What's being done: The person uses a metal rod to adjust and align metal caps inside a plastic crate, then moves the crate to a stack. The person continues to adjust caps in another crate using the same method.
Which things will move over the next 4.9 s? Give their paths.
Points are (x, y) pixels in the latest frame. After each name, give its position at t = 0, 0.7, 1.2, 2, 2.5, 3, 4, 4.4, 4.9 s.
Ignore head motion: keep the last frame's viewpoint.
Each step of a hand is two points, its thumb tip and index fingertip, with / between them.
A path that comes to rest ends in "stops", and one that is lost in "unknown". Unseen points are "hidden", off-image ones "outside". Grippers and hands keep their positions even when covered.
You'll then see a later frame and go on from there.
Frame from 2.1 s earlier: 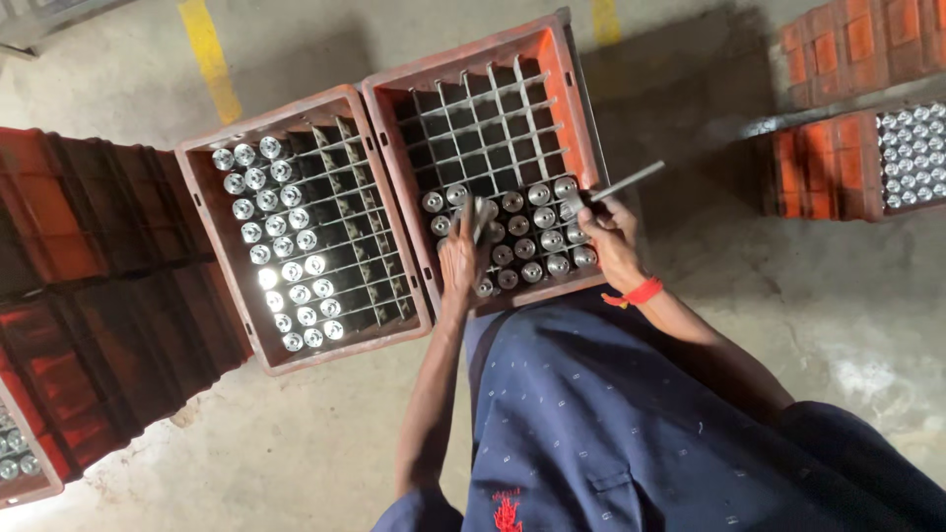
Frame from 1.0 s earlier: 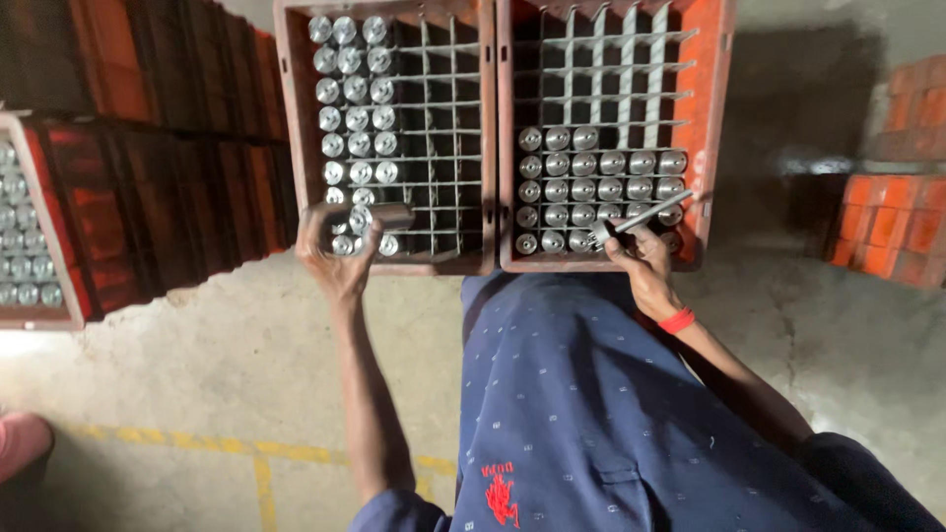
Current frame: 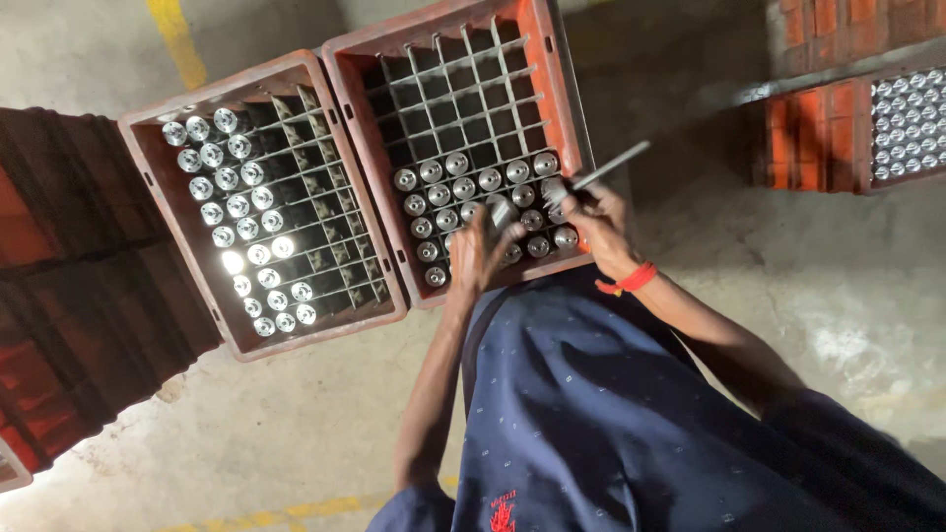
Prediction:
metal rod tool with round pronged head: (591, 176) (587, 211) (517, 232) (527, 228) (551, 241) (647, 164) (527, 227) (487, 221) (580, 180)
shiny metal cylindrical cap: (500, 216) (475, 160) stops
shiny metal cylindrical cap: (301, 291) (298, 293) (314, 274) (370, 267) (514, 278) (507, 153) stops
shiny metal cylindrical cap: (306, 313) (306, 313) (306, 313) (306, 313) (306, 313) (306, 313) (248, 358) (455, 276) (497, 239)
left hand: (520, 229)/(497, 203) (327, 295)/(293, 282) (232, 314)/(219, 315) (404, 261)/(394, 263) (528, 299)/(518, 281) (497, 179)/(506, 134) (249, 365)/(223, 351) (466, 281)/(458, 266) (523, 255)/(509, 232)
right hand: (565, 200)/(566, 180) (556, 236)/(555, 216) (496, 262)/(496, 241) (504, 267)/(502, 241) (536, 291)/(522, 256) (610, 191)/(615, 167) (506, 261)/(503, 237) (472, 267)/(464, 237) (553, 217)/(549, 194)

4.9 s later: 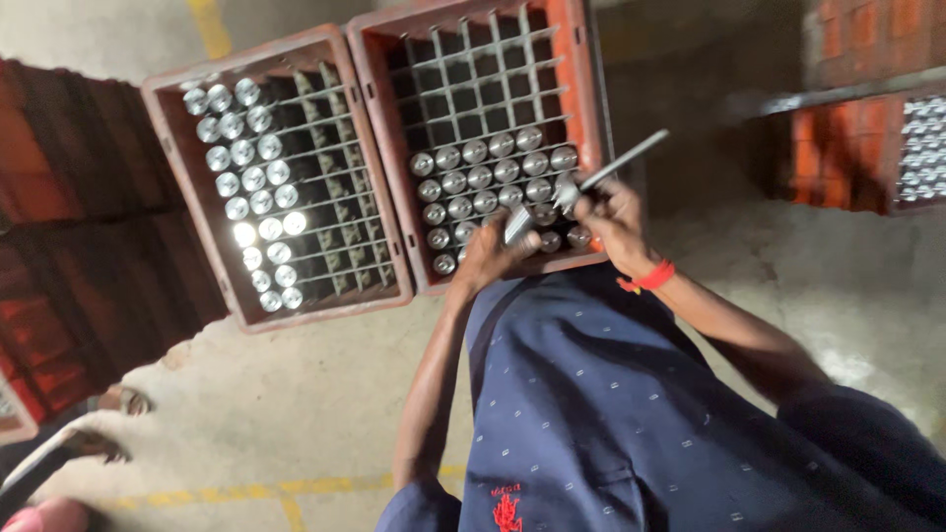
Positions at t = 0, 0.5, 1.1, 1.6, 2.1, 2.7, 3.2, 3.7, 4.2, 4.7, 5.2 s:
metal rod tool with round pronged head: (606, 170) (655, 182) (554, 203) (550, 213) (563, 215) (626, 153) (613, 201) (549, 196) (502, 200) (510, 208) (584, 154)
shiny metal cylindrical cap: (517, 225) (554, 127) stops
shiny metal cylindrical cap: (293, 297) (293, 297) (295, 288) (353, 277) (521, 252) (413, 149) (406, 130) stops
shiny metal cylindrical cap: (270, 300) (270, 300) (270, 300) (270, 300) (270, 300) (270, 300) (270, 300) (274, 297) (383, 251) (474, 260) (397, 104)
left hand: (542, 243)/(529, 219) (499, 206)/(506, 168) (301, 279)/(286, 284) (361, 265)/(362, 250) (522, 260)/(510, 242) (425, 168)/(404, 138) (334, 278)/(304, 250) (294, 287)/(270, 299) (419, 246)/(409, 247) (499, 283)/(496, 263) (402, 125)/(405, 95)
right hand: (575, 206)/(573, 183) (617, 206)/(621, 184) (530, 233)/(530, 211) (528, 249)/(525, 226) (537, 256)/(535, 223) (593, 178)/(591, 168) (579, 226)/(581, 203) (531, 233)/(528, 210) (485, 241)/(481, 219) (500, 258)/(488, 230) (551, 179)/(550, 164)

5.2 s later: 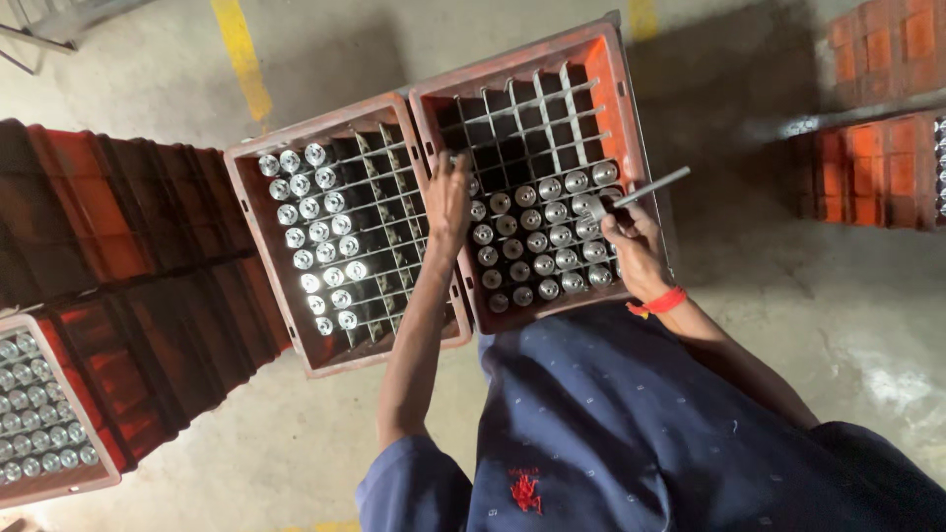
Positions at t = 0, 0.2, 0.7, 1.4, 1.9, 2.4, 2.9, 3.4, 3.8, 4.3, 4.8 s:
metal rod tool with round pronged head: (634, 195) (642, 209) (608, 207) (564, 214) (580, 214) (586, 206) (578, 200) (583, 206) (652, 162) (642, 200) (605, 224)
shiny metal cylindrical cap: (347, 319) (347, 319) (347, 317) (522, 262) (545, 264) (547, 256) (544, 246) (548, 251) (494, 177) stops
shiny metal cylindrical cap: (324, 325) (324, 325) (324, 325) (324, 325) (324, 325) (324, 325) (324, 325) (324, 325) (324, 325) (322, 318) (309, 343)
left hand: (456, 176)/(459, 149) (443, 228)/(438, 209) (361, 311)/(335, 308) (533, 270)/(514, 251) (564, 272)/(539, 248) (567, 265)/(540, 242) (568, 253)/(542, 233) (567, 261)/(548, 240) (499, 199)/(491, 163) (342, 301)/(304, 290) (320, 340)/(294, 330)
right hand: (603, 220)/(600, 205) (612, 234)/(609, 221) (586, 242)/(582, 221) (544, 258)/(539, 230) (563, 257)/(556, 233) (564, 249)/(558, 226) (559, 241)/(552, 216) (564, 247)/(559, 223) (617, 189)/(617, 171) (615, 228)/(613, 208) (583, 256)/(579, 237)

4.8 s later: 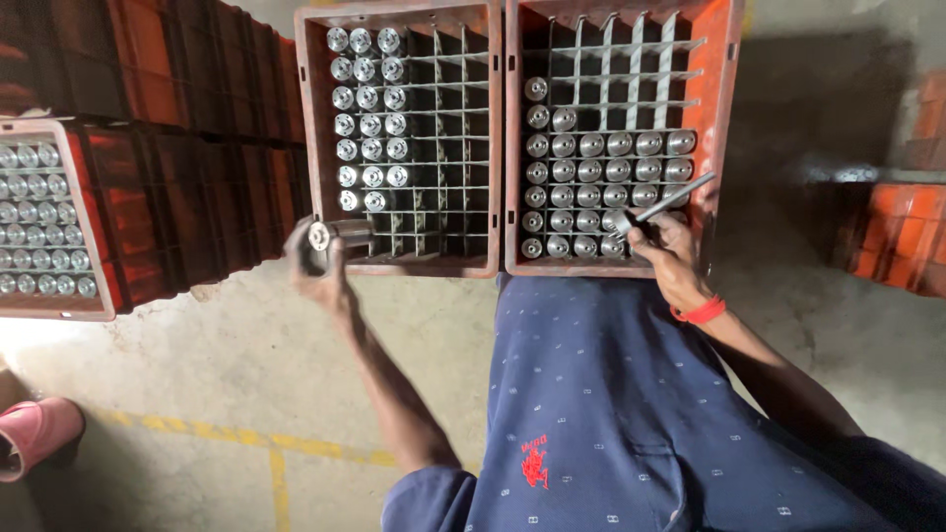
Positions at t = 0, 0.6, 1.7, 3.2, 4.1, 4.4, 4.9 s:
metal rod tool with round pronged head: (659, 205) (628, 195) (727, 184) (691, 169) (682, 186) (669, 206) (635, 197)
shiny metal cylindrical cap: (337, 235) (581, 230) (597, 118) stops
shiny metal cylindrical cap: (374, 201) (374, 201) (374, 201) (599, 196) (626, 116) stops
shiny metal cylindrical cap: (349, 199) (349, 199) (349, 199) (349, 199) (349, 203) (358, 223) (586, 232)
left hand: (346, 238)/(322, 221) (589, 248)/(581, 227) (491, 204)/(498, 170) (610, 218)/(587, 189) (352, 198)/(334, 190) (361, 228)/(334, 208) (594, 255)/(591, 231)
right hand: (626, 232)/(628, 213) (600, 230)/(599, 201) (683, 204)/(686, 188) (652, 190)/(653, 178) (648, 209)/(651, 188) (638, 233)/(637, 213) (606, 235)/(604, 206)

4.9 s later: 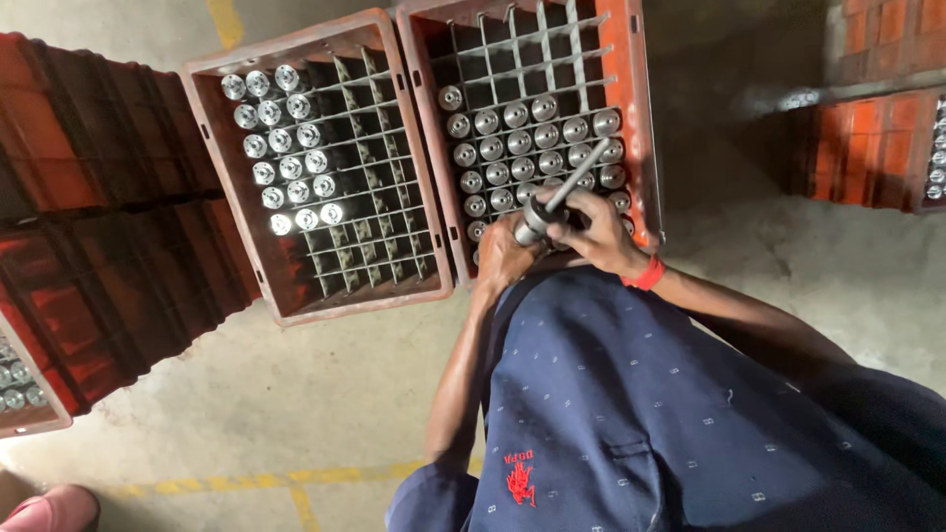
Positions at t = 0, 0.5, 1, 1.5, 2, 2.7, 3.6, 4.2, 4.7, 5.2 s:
metal rod tool with round pronged head: (568, 186) (684, 123) (664, 159) (617, 182) (560, 181) (690, 121) (629, 179) (557, 194) (649, 114) (653, 153)
shiny metal cylindrical cap: (529, 229) (563, 111) (572, 98) stops
shiny metal cylindrical cap: (331, 214) (331, 214) (331, 214) (332, 235) (521, 229) (599, 102) (601, 91) stops
shiny metal cylindrical cap: (306, 219) (306, 219) (306, 219) (306, 219) (306, 219) (306, 219) (306, 255) (525, 228) (478, 97) (479, 90)
left hand: (546, 246)/(538, 222) (556, 136)/(566, 89) (376, 215)/(357, 195) (334, 232)/(301, 230) (537, 239)/(527, 218) (571, 136)/(605, 88) (318, 255)/(287, 254) (538, 235)/(528, 211) (469, 136)/(471, 84) (340, 200)/(310, 183)
right hand: (548, 230)/(540, 200) (639, 150)/(636, 135) (626, 186)/(624, 169) (589, 214)/(587, 190) (539, 227)/(533, 195) (648, 143)/(645, 130) (604, 210)/(601, 189) (540, 230)/(533, 200) (612, 143)/(610, 134) (617, 177)/(613, 167)

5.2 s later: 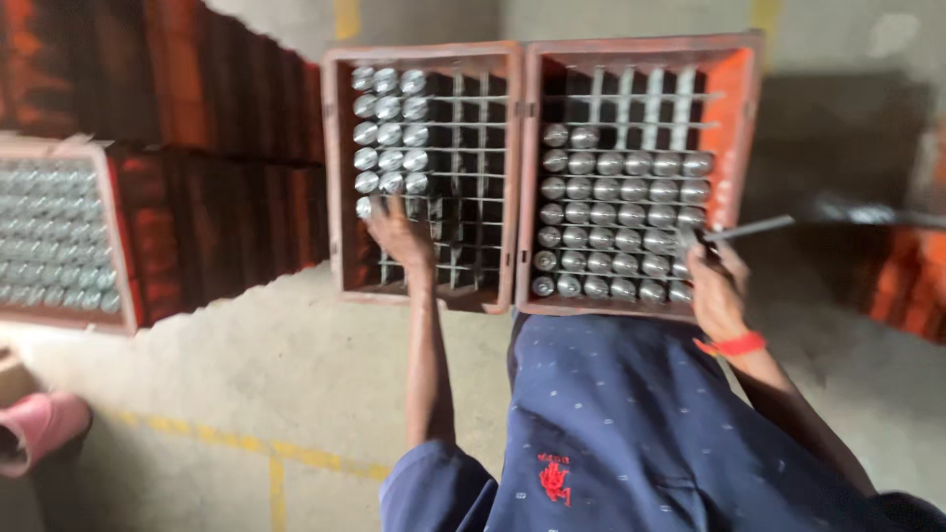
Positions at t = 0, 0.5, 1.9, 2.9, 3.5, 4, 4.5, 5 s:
metal rod tool with round pronged head: (730, 232) (689, 238) (718, 228) (661, 218) (701, 202) (724, 213) (694, 218) (643, 215)
shiny metal cylindrical cap: (365, 208) (368, 233) (611, 136) stops
shiny metal cylindrical cap: (417, 183) (417, 183) (417, 183) (575, 247) (606, 237) (641, 134) stops
shiny metal cylindrical cap: (392, 183) (392, 183) (392, 183) (392, 183) (392, 183) (392, 183) (391, 181) (526, 220)
left hand: (423, 202)/(403, 180) (379, 238)/(367, 216) (515, 192)/(514, 163) (574, 260)/(566, 225) (621, 253)/(601, 226) (587, 172)/(593, 151) (402, 179)/(377, 166) (546, 224)/(536, 219)
right hand: (689, 246)/(686, 235) (656, 262)/(653, 243) (679, 245)/(679, 233) (625, 252)/(628, 227) (662, 223)/(663, 210) (681, 232)/(686, 214) (659, 241)/(658, 224) (612, 249)/(610, 227)

